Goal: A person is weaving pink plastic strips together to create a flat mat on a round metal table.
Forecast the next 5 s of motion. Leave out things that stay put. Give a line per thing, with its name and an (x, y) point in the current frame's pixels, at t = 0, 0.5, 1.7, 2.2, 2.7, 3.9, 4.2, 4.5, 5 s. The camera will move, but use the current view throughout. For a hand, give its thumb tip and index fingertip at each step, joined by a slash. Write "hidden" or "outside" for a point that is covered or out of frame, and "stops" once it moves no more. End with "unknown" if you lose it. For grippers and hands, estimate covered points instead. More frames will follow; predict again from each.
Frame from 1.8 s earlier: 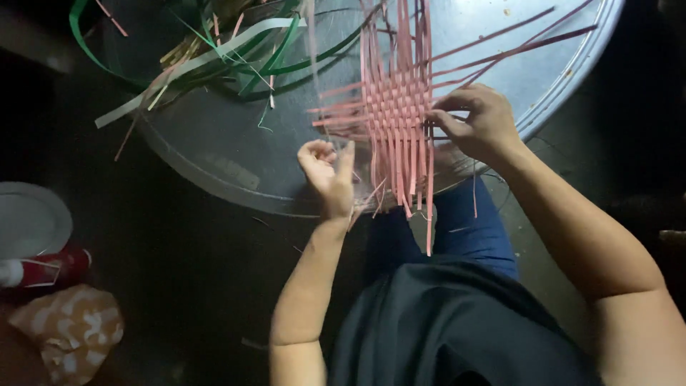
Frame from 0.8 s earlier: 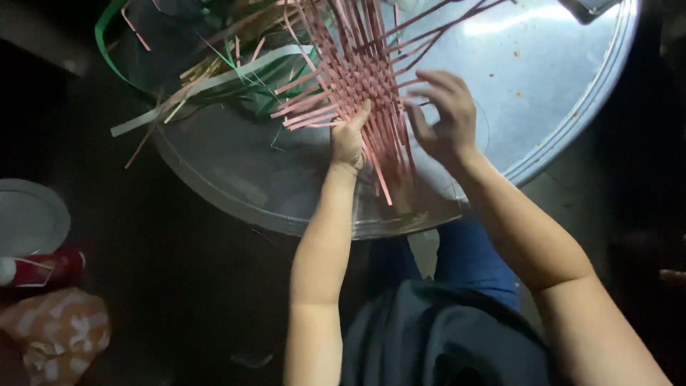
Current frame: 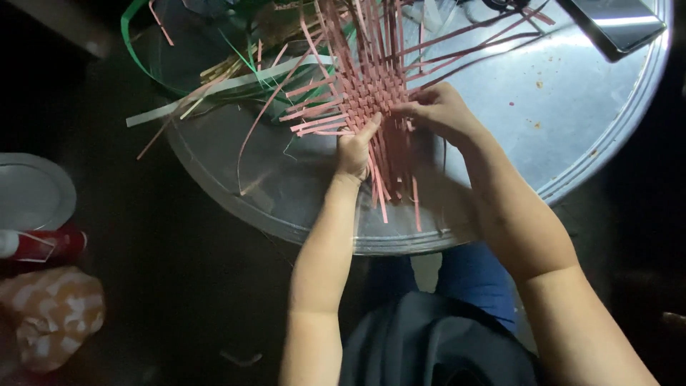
pink woven strip mat: (374, 92) (375, 106) (377, 99) (381, 106) (379, 106) (380, 114) stops
left hand: (384, 123)/(375, 112) (381, 128)/(372, 119) (394, 133)/(385, 121) (386, 128)/(382, 117) (395, 125)/(389, 113) (401, 133)/(389, 120) (399, 141)/(392, 131) (409, 136)/(399, 127) (403, 142)/(392, 123)
right hand: (392, 116)/(397, 115) (393, 109)/(398, 108) (391, 119)/(403, 115) (397, 119)/(403, 122) (395, 122)/(393, 118) (418, 121)/(423, 112) (400, 130)/(419, 130) (402, 130)/(424, 140) (400, 128)/(404, 130)

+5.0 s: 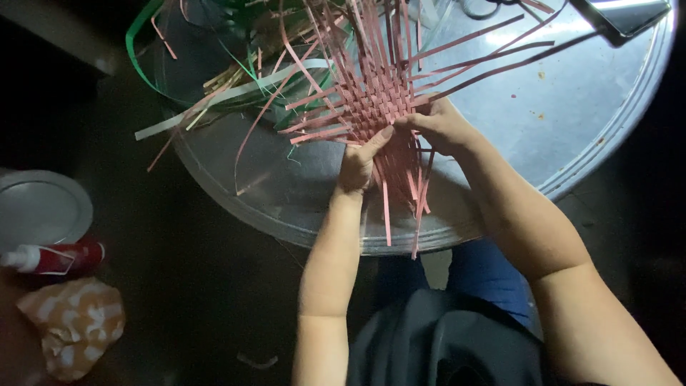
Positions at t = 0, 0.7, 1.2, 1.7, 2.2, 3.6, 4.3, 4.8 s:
pink woven strip mat: (379, 108) (378, 109) (377, 105) (375, 104) (374, 105) (385, 109) (392, 112) (392, 116)
left hand: (402, 135)/(390, 118) (395, 125)/(384, 114) (386, 129)/(375, 119) (389, 129)/(378, 119) (387, 133)/(378, 127) (407, 118)/(396, 112) (403, 132)/(397, 124) (398, 151)/(396, 141)
right hand: (398, 122)/(402, 124) (396, 120)/(403, 119) (413, 116)/(419, 119) (410, 119)/(413, 120) (405, 121)/(411, 121) (396, 112)/(407, 105) (406, 125)/(413, 127) (402, 129)/(408, 131)

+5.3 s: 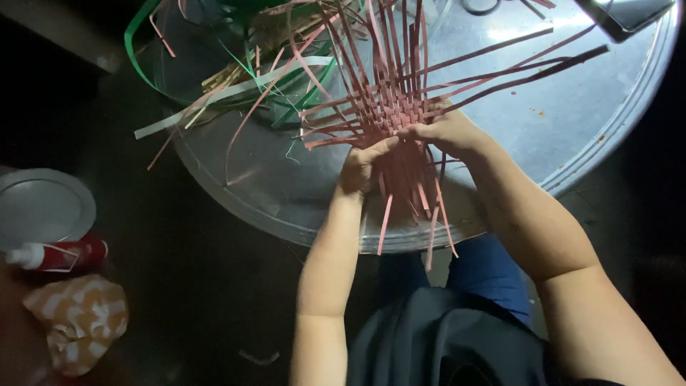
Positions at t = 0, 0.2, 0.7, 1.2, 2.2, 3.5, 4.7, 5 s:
pink woven strip mat: (393, 116) (395, 118) (386, 111) (382, 109) (380, 107) (381, 110) (390, 141) (391, 140)
left hand: (400, 143)/(395, 134) (411, 140)/(408, 133) (389, 128)/(380, 117) (383, 121)/(373, 109) (394, 132)/(382, 122) (399, 131)/(386, 120) (383, 159)/(384, 154) (384, 160)/(384, 155)
right hand: (399, 133)/(401, 132) (404, 137)/(407, 135) (403, 126)/(408, 122) (414, 132)/(418, 119) (408, 122)/(418, 123) (408, 128)/(416, 130) (425, 146)/(428, 141) (428, 144)/(432, 135)

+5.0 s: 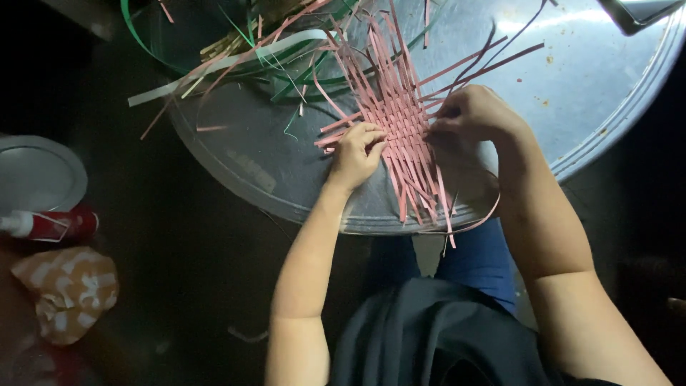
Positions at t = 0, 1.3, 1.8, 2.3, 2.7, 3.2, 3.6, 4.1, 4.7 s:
pink woven strip mat: (396, 121) (391, 102) (370, 64) (378, 62) (391, 68) (393, 78) (394, 78) (397, 83) (403, 86)
left hand: (387, 142)/(387, 136) (373, 131)/(372, 128) (363, 92)/(366, 92) (379, 93)/(380, 84) (386, 96)/(392, 91) (396, 104)/(396, 95) (393, 112)/(394, 98) (388, 118)/(390, 108) (388, 122)/(392, 114)
right hand: (432, 127)/(437, 119) (406, 117)/(414, 96) (385, 82)/(394, 73) (386, 89)/(376, 86) (386, 96)/(385, 90) (393, 96)/(393, 96) (393, 97)/(397, 89) (395, 102)/(395, 101) (402, 110)/(397, 95)

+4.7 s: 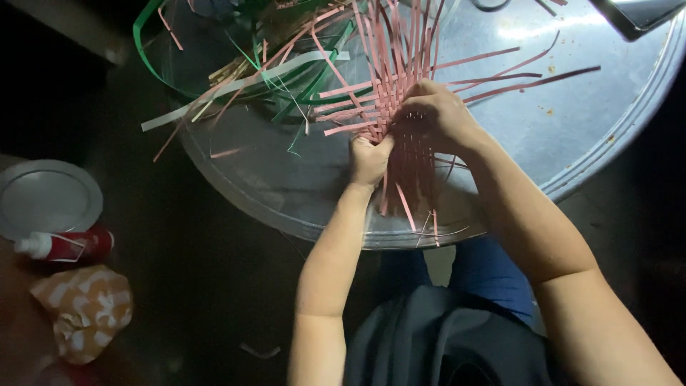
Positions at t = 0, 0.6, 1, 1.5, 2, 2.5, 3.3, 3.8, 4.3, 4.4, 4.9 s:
pink woven strip mat: (403, 106) (411, 109) (413, 110) (413, 109) (421, 116) (408, 107) stops
left hand: (390, 141)/(394, 132) (409, 137)/(412, 127) (402, 142)/(404, 137) (407, 141)/(407, 133) (422, 138)/(414, 134) (406, 132)/(402, 122) (402, 134)/(401, 124) (394, 134)/(389, 146) (404, 129)/(403, 145) (404, 130)/(409, 138) (405, 134)/(409, 134)
right hand: (403, 131)/(398, 117) (409, 129)/(413, 125) (412, 130)/(416, 129) (415, 129)/(417, 128) (426, 132)/(420, 131) (415, 121)/(412, 119) (408, 123)/(409, 118) (399, 127)/(405, 123) (408, 126)/(413, 128) (411, 126)/(420, 129) (413, 123)/(410, 123)

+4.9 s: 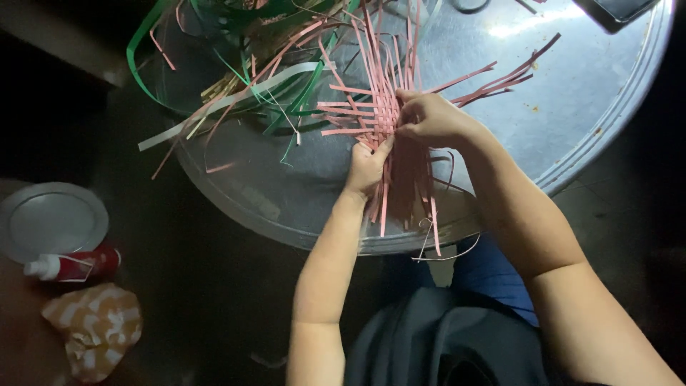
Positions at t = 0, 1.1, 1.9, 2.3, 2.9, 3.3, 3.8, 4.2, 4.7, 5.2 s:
pink woven strip mat: (398, 112) (393, 111) (391, 113) (397, 113) (396, 117) (401, 130) stops
left hand: (394, 139)/(398, 139) (390, 134)/(393, 126) (390, 134)/(393, 125) (393, 139)/(398, 133) (388, 134)/(384, 122) (379, 174)/(371, 177) (400, 156)/(399, 141) (403, 146)/(400, 147) (399, 147)/(398, 151) (398, 146)/(397, 149)
right hand: (399, 129)/(397, 128) (402, 133)/(400, 124) (396, 130)/(390, 127) (391, 132)/(406, 105) (430, 123)/(437, 116) (430, 141)/(432, 135) (442, 148)/(440, 142) (441, 146)/(440, 140) (432, 139)/(437, 144) (424, 138)/(429, 141)

